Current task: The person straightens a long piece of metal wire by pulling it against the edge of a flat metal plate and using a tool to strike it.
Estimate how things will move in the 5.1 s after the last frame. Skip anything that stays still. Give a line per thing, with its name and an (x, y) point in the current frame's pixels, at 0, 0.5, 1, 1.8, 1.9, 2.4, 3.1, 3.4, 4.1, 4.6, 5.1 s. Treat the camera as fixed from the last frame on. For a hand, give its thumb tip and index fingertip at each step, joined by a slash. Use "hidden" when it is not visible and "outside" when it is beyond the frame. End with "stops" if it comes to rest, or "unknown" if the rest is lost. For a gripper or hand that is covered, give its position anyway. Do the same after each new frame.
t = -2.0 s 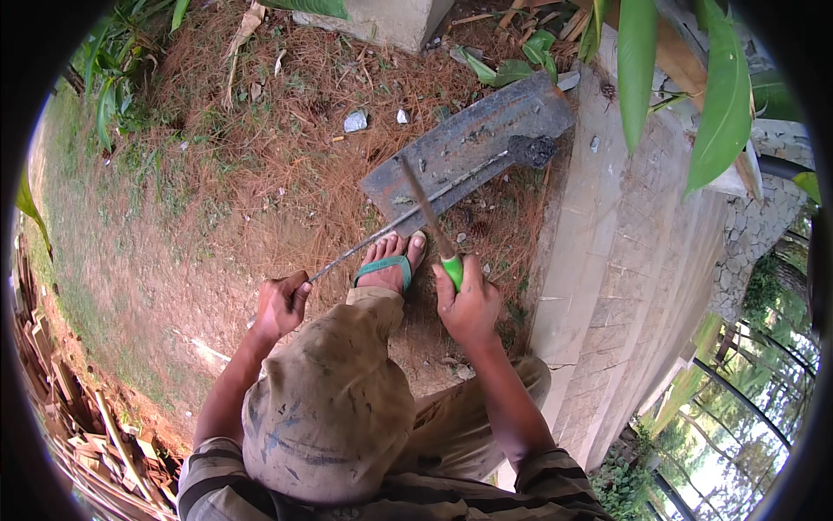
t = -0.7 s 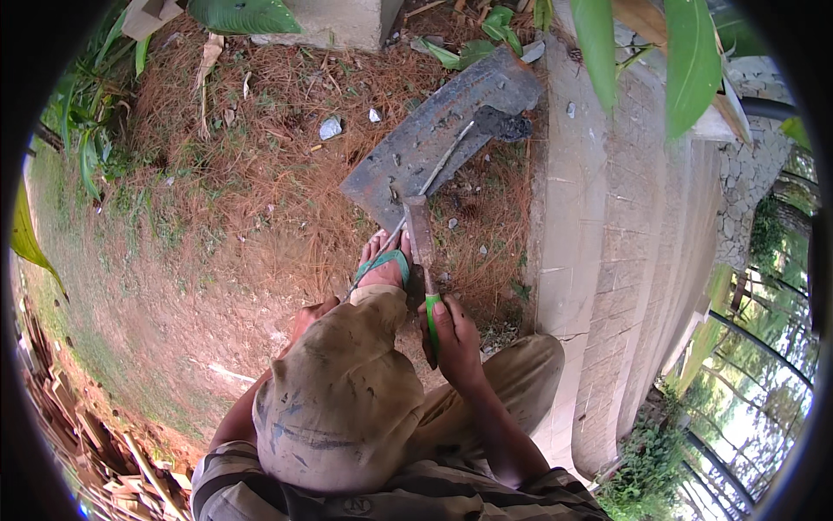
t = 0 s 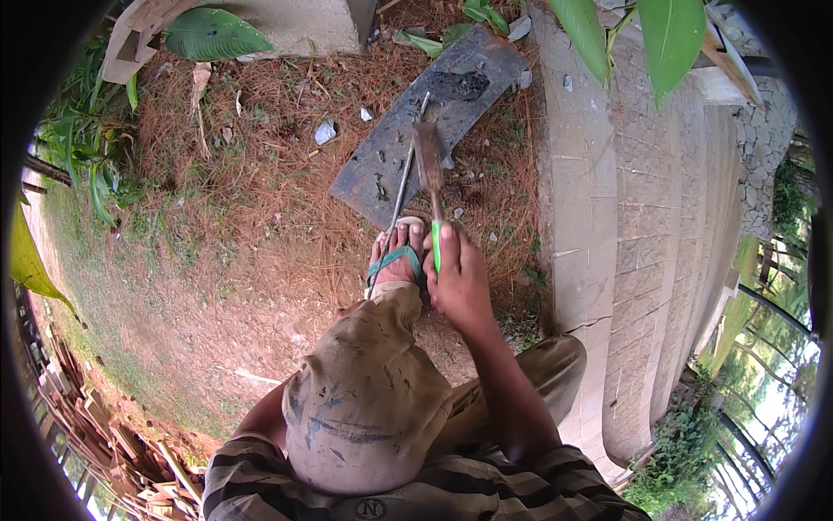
bent metal wire paint roller frame with gray handle: (394, 219) (415, 226) (403, 227) (360, 215) (360, 215) (364, 230) (304, 175) (307, 161) (302, 137) (291, 149) (343, 222)
chisel with green handle: (433, 193) (441, 196) (448, 211) (470, 229) (479, 227) (466, 194) (544, 128) (474, 146) (475, 142) (480, 131) (477, 174)
dark paint-caked roller sleeve: (458, 86) (490, 107) (468, 85) (429, 84) (431, 86) (421, 89) (433, 89) (446, 77) (458, 77) (465, 75) (498, 138)
left hand: (421, 252)/(412, 229) (431, 247)/(421, 229) (420, 238)/(406, 226) (316, 287)/(318, 299) (316, 287)/(312, 300) (330, 307)/(328, 329) (240, 224)/(236, 223) (231, 211)/(231, 201) (212, 185)/(218, 172) (197, 200)/(196, 195) (275, 283)/(269, 288)
right hand: (445, 241)/(433, 257) (450, 233)/(438, 248) (453, 250)/(443, 265) (461, 272)/(466, 268) (467, 272)/(467, 270) (461, 242)/(463, 240) (511, 178)/(528, 158) (480, 185)/(496, 175) (490, 166)/(505, 169) (486, 167)/(504, 164) (477, 201)/(494, 202)

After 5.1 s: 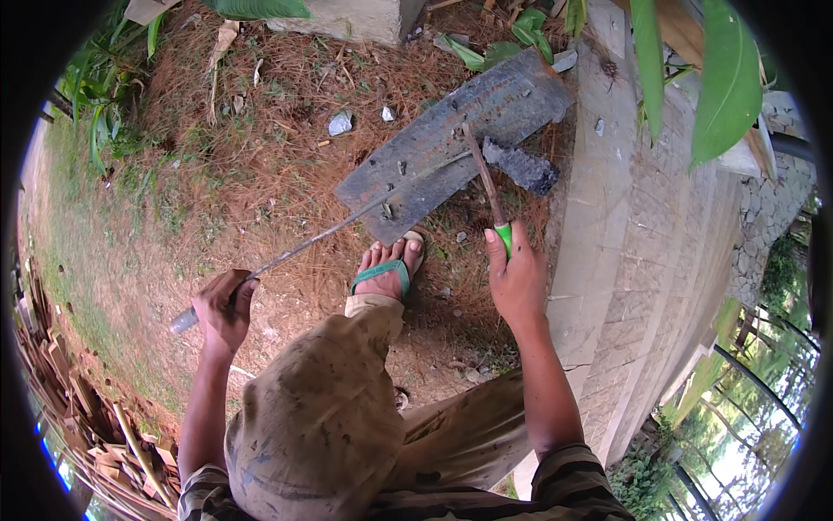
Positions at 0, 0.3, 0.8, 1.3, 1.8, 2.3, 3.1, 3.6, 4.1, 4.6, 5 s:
bent metal wire paint roller frame with gray handle: (341, 224) (373, 258) (392, 264) (391, 277) (394, 278) (389, 274) (376, 253) (365, 248) (370, 258) stops
chisel with green handle: (495, 202) (494, 209) (481, 184) (479, 186) (547, 188) (416, 220) (550, 252) (514, 248) (502, 258) (496, 254) (527, 280)
dark paint-caked roller sleeve: (523, 168) (524, 194) (538, 187) (521, 202) (516, 189) (517, 198) (488, 182) (474, 185) stops
left hand: (257, 277)/(250, 280) (301, 309)/(294, 312) (310, 333)/(305, 346) (320, 347)/(326, 350) (321, 356)/(333, 347) (328, 353)/(333, 349) (314, 304)/(305, 317) (300, 301)/(293, 314) (307, 312)/(300, 326) stops
right hand: (489, 231)/(506, 235) (486, 239)/(496, 249) (479, 219)/(494, 225) (480, 224)/(488, 231) (509, 225)/(487, 244) (440, 257)/(441, 264) (523, 273)/(524, 271) (500, 286)/(503, 286) (494, 292)/(495, 292) (500, 299)/(501, 299) (502, 304)/(504, 303)

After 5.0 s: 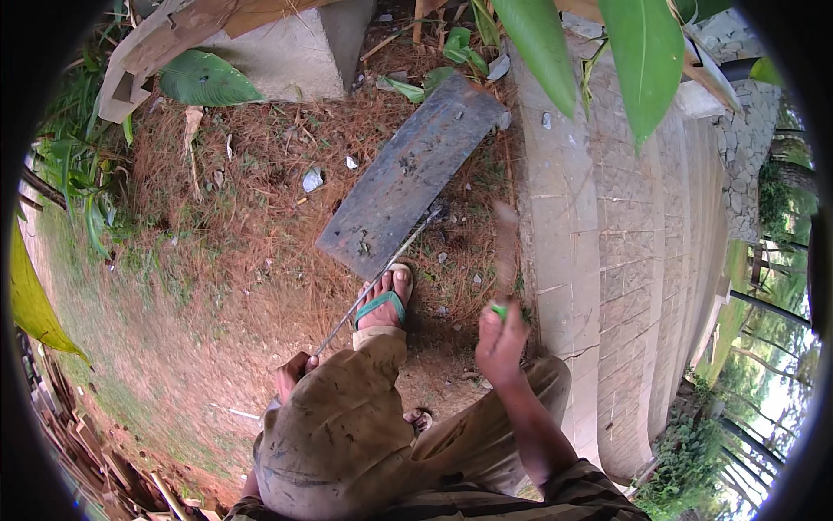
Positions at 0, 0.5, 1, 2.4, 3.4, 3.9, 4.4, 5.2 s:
bent metal wire paint roller frame with gray handle: (366, 292) (360, 303) (407, 295) (367, 187) (355, 197) (337, 215) (333, 238) (319, 244)
chisel with green handle: (504, 283) (581, 317) (539, 295) (520, 273) (498, 142) (479, 173) (486, 222) (607, 195)
dark paint-caked roller sleeve: (439, 212) (432, 220) (476, 236) (505, 104) hidden hidden hidden (461, 178)
flat rectangular gray metal plate: (409, 175) (409, 175) (409, 175) (409, 175) (407, 171) (393, 197) (385, 216) (385, 216)
left hand: (317, 353)/(315, 369) (317, 355)/(315, 371) (319, 348)/(317, 366) (320, 227)/(301, 247) (321, 230)/(304, 243) (289, 241)/(275, 255) (271, 278)/(261, 269) (236, 288)/(211, 308)
right hand: (485, 310)/(489, 309) (548, 344)/(527, 331) (521, 333)/(499, 343) (512, 302)/(493, 315) (456, 159)/(470, 164) (426, 197)/(445, 188) (473, 254)/(467, 255) (591, 229)/(562, 223)

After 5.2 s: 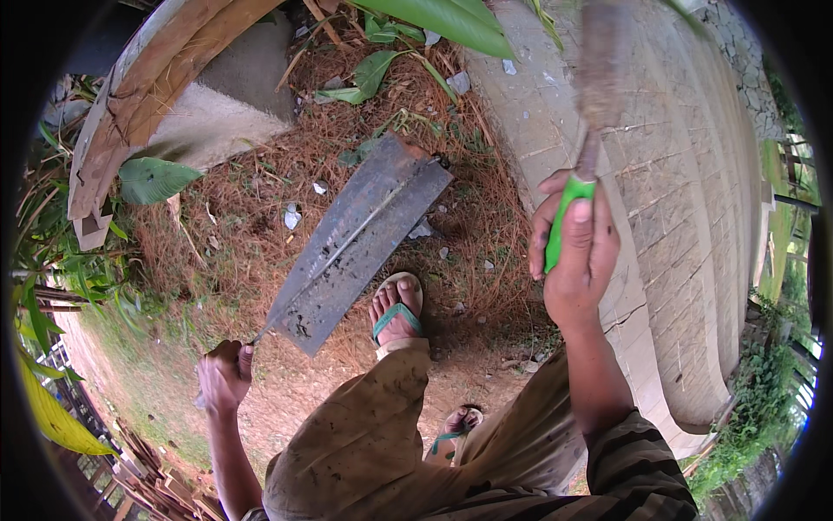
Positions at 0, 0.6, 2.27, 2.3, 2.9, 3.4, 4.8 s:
bent metal wire paint roller frame with gray handle: (316, 276) (326, 270) (330, 268) (332, 269) (319, 273) (321, 269) (383, 278)
chisel with green handle: (591, 143) (477, 187) (483, 182) (483, 191) (575, 152) (724, 167) (586, 214)
left hand: (248, 342)/(236, 362) (254, 340)/(239, 358) (259, 340)/(246, 360) (255, 342)/(241, 363) (256, 341)/(245, 358) (261, 338)/(250, 357) (336, 365)/(344, 376)
right hand: (578, 198)/(543, 196) (506, 217)/(511, 226) (515, 206)/(510, 228) (512, 212)/(511, 234) (573, 194)/(545, 217) (641, 208)/(577, 204) (582, 233)/(604, 226)

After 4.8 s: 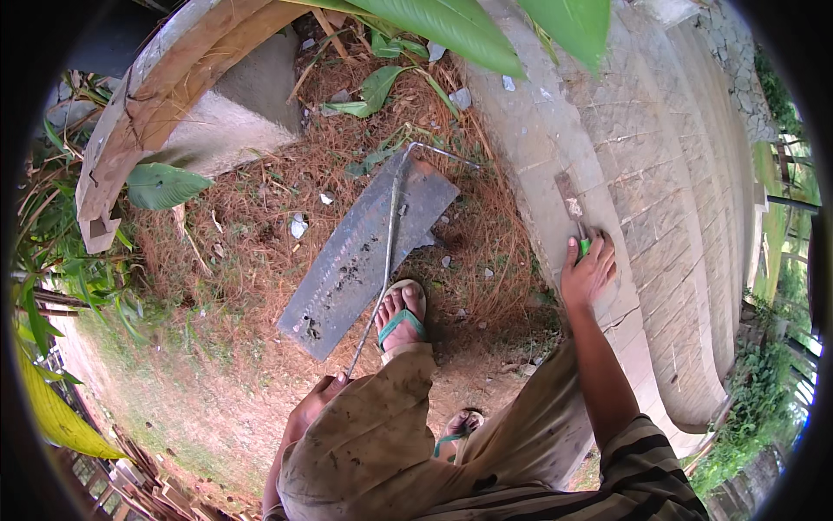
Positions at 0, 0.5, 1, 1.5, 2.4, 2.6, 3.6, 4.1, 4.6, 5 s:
bent metal wire paint roller frame with gray handle: (385, 287) (384, 288) (384, 285) (389, 281) (318, 304) (290, 313) (299, 444) (338, 410) (322, 427) (333, 431)
chisel with green handle: (578, 221) (576, 220) (578, 218) (578, 220) (570, 220) (566, 214) (569, 214) (570, 215) (402, 351) (396, 375)
left hand: (342, 371)/(349, 382) (351, 368)/(362, 383) (354, 368)/(365, 382) (349, 359)/(347, 369) (301, 414)/(301, 420) (283, 475)/(285, 478) outside (327, 501)/(334, 504) (320, 484)/(336, 495) (342, 487)/(360, 500)
right hand: (575, 239)/(595, 233) (576, 238)/(596, 227) (576, 237)/(595, 227) (576, 237)/(596, 227) (575, 237)/(589, 224) (573, 235)/(586, 223) (573, 232)/(587, 229) (574, 233)/(587, 231) (436, 365)/(436, 344) (426, 400)/(406, 371)

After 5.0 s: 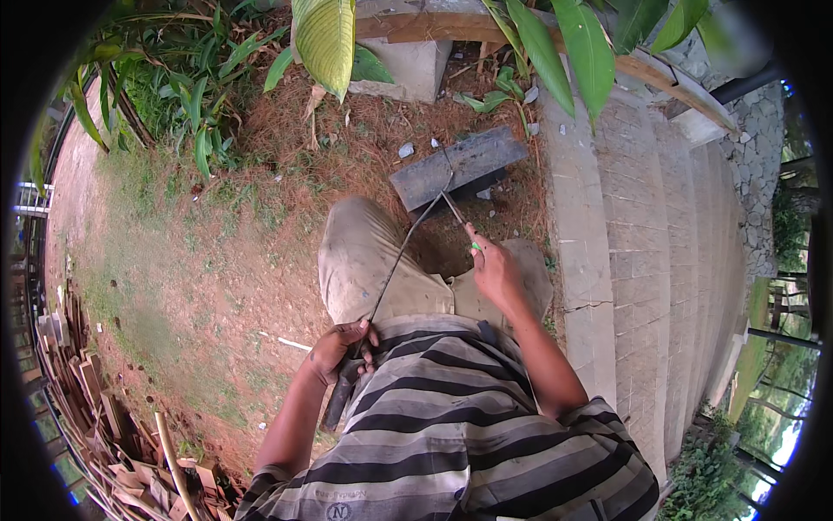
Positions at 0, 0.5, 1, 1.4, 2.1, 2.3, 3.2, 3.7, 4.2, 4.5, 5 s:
bent metal wire paint roller frame with gray handle: (402, 247) (405, 257) (406, 252) (408, 247) (398, 244) (400, 242) (400, 246) (411, 250) (406, 250) (387, 248) (381, 228)
chisel with green handle: (466, 225) (468, 228) (462, 217) (467, 194) (449, 233) (450, 232) (466, 197) (498, 170) (518, 150) (504, 135) (503, 159)
left hand: (365, 319)/(374, 342) (371, 325)/(374, 349) (374, 325)/(379, 347) (372, 325)/(378, 348) (369, 323)/(378, 341) (370, 325)/(379, 344) (369, 326)/(379, 346) (363, 336)/(371, 352) (367, 336)/(375, 352) (337, 321)/(338, 341) (321, 282)/(320, 288)
right hand: (477, 252)/(472, 226) (479, 253)/(474, 228) (467, 239)/(466, 216) (468, 224)/(466, 204) (458, 254)/(460, 233) (456, 253)/(455, 231) (477, 224)/(473, 201) (493, 154)/(492, 165) (537, 118)/(531, 127) (528, 95)/(521, 109) (519, 127)/(515, 141)

